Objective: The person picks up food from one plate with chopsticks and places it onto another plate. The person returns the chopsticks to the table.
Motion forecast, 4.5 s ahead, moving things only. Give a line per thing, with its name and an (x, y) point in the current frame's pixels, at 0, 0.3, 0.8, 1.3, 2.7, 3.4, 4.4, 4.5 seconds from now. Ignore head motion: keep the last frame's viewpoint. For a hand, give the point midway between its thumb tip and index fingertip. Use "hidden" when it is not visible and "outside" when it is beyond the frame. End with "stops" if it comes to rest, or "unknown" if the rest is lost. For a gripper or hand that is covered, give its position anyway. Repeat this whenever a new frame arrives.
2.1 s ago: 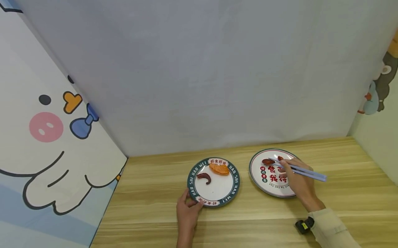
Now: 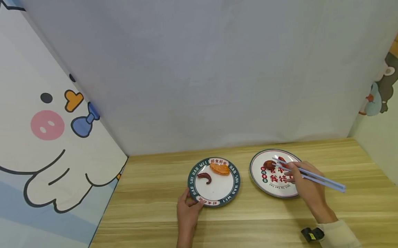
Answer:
light blue chopsticks: (309, 176) (304, 176) (292, 178) (282, 179) (257, 184) (247, 181) (238, 178) (237, 177)
right hand: (281, 161) (275, 161) (264, 164) (254, 166) (233, 172) (225, 172) (219, 169) (219, 169)

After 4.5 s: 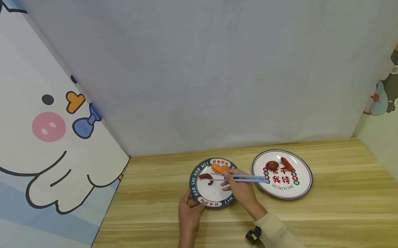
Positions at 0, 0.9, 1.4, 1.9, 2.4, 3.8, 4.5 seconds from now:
light blue chopsticks: (239, 178) (233, 176) (232, 176) (231, 175) (232, 175) (244, 178) (251, 177)
dark red curved tentacle piece: (208, 177) (208, 177) (208, 177) (208, 177) (208, 178) (212, 181) (217, 178)
right hand: (220, 170) (216, 169) (215, 169) (215, 168) (216, 168) (228, 168) (235, 168)

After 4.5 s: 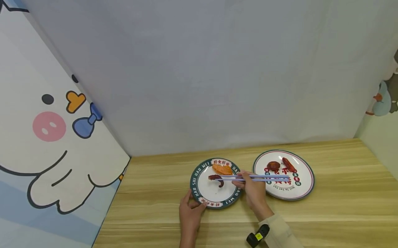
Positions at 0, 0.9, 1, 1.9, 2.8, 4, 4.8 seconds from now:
light blue chopsticks: (252, 178) (261, 179) (263, 178) (272, 178) (282, 178) (302, 180) (309, 182)
dark red curved tentacle piece: (218, 178) (225, 176) (226, 176) (232, 174) (242, 171) (259, 169) (265, 171)
right hand: (236, 168) (244, 167) (245, 167) (251, 165) (262, 164) (280, 165) (287, 166)

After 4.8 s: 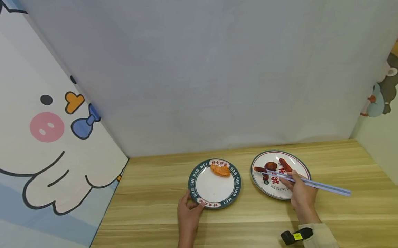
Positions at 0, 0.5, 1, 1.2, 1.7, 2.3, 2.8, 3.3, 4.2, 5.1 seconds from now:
light blue chopsticks: (305, 182) (306, 182) (306, 182) (305, 182) (309, 182) (315, 182) (304, 181) (281, 182) (266, 179) (257, 179)
right hand: (284, 166) (284, 167) (283, 168) (283, 168) (285, 168) (291, 168) (279, 166) (258, 168) (246, 167) (239, 167)

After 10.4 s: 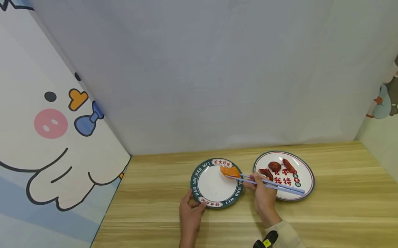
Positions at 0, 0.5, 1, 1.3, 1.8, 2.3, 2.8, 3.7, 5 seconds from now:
light blue chopsticks: (264, 183) (271, 184) (282, 185) (290, 185) (301, 188) (312, 191) (322, 194) (336, 200) (341, 206)
orange chicken wing piece: (230, 172) (235, 171) (244, 169) (250, 168) (260, 169) (270, 170) (278, 171) (289, 176) (293, 180)
right hand: (249, 169) (254, 169) (269, 166) (272, 166) (280, 170) (291, 172) (299, 174) (312, 179) (316, 184)

